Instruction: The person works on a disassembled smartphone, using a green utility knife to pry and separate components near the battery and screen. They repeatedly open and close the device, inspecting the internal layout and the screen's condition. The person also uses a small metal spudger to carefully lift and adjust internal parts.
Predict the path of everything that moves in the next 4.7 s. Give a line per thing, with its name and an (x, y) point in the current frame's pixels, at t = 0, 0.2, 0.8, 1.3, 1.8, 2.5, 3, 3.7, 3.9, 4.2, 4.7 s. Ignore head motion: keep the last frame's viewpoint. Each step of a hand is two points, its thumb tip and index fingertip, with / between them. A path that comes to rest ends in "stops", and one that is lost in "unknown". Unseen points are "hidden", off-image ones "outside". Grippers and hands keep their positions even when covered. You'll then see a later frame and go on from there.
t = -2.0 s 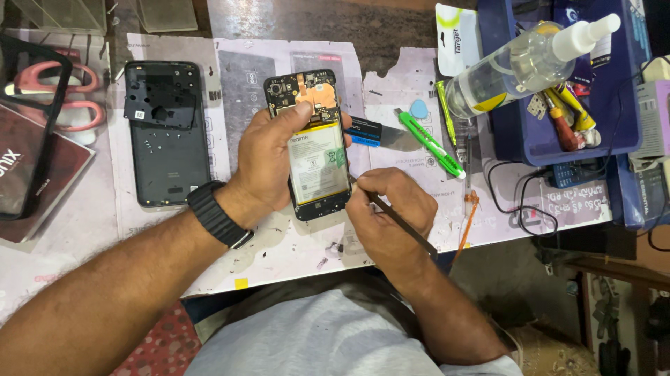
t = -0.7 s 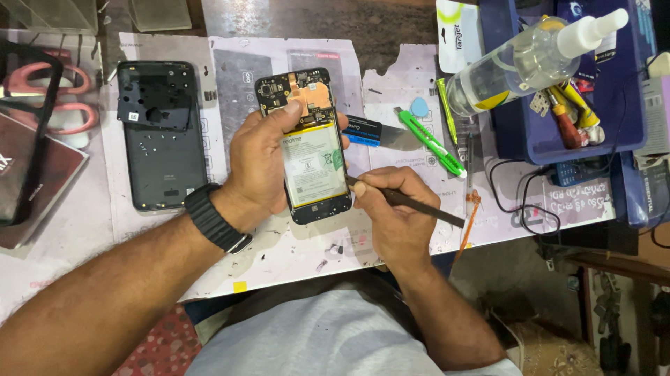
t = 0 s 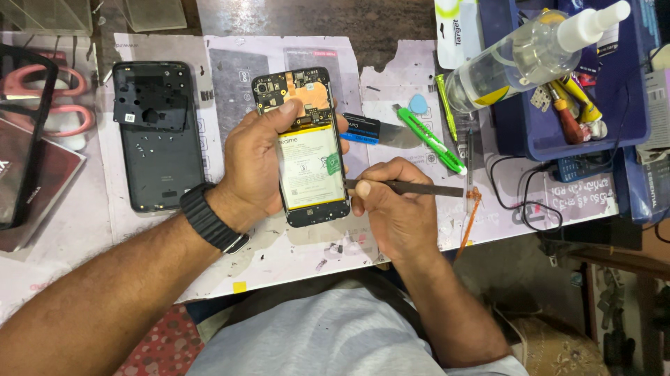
dark metal spudger: (404, 188) (404, 190) (431, 238) (402, 232) (391, 231) (392, 223) (404, 203) (386, 239) (416, 199) (401, 176) (399, 172)
left hand: (290, 102)/(327, 105) (292, 103)/(328, 104) (283, 91)/(324, 99) (280, 93)/(325, 101) (282, 95)/(325, 102) (279, 93)/(323, 102) (278, 91)/(321, 98) (283, 93)/(323, 99) (291, 98)/(329, 103) (294, 100)/(334, 105) (296, 102)/(334, 106)
right hand: (366, 187)/(373, 182) (359, 186)/(368, 181) (397, 194)/(416, 194) (366, 201)/(380, 197) (359, 195)/(369, 194) (360, 193)/(367, 190) (365, 187)/(370, 183) (365, 201)/(375, 201) (377, 171)/(389, 164) (363, 150)/(371, 145) (360, 148)/(370, 143)

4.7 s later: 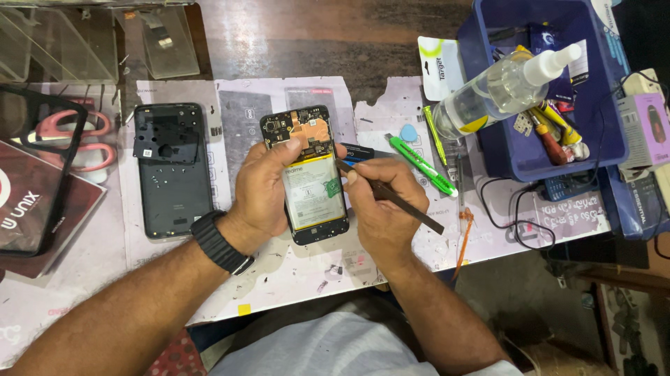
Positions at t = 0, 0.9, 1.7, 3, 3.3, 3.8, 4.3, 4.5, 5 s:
dark metal spudger: (389, 195) (391, 191) (388, 175) (392, 212) (387, 214) (377, 215) (392, 206) (396, 197) (387, 218)
right hand: (353, 175)/(362, 171) (356, 175)/(362, 171) (361, 170)/(366, 166) (357, 186)/(365, 182) (355, 185)/(363, 183) (353, 188)/(360, 184) (356, 182)/(361, 179) (359, 181)/(363, 178) (358, 189)/(366, 185)

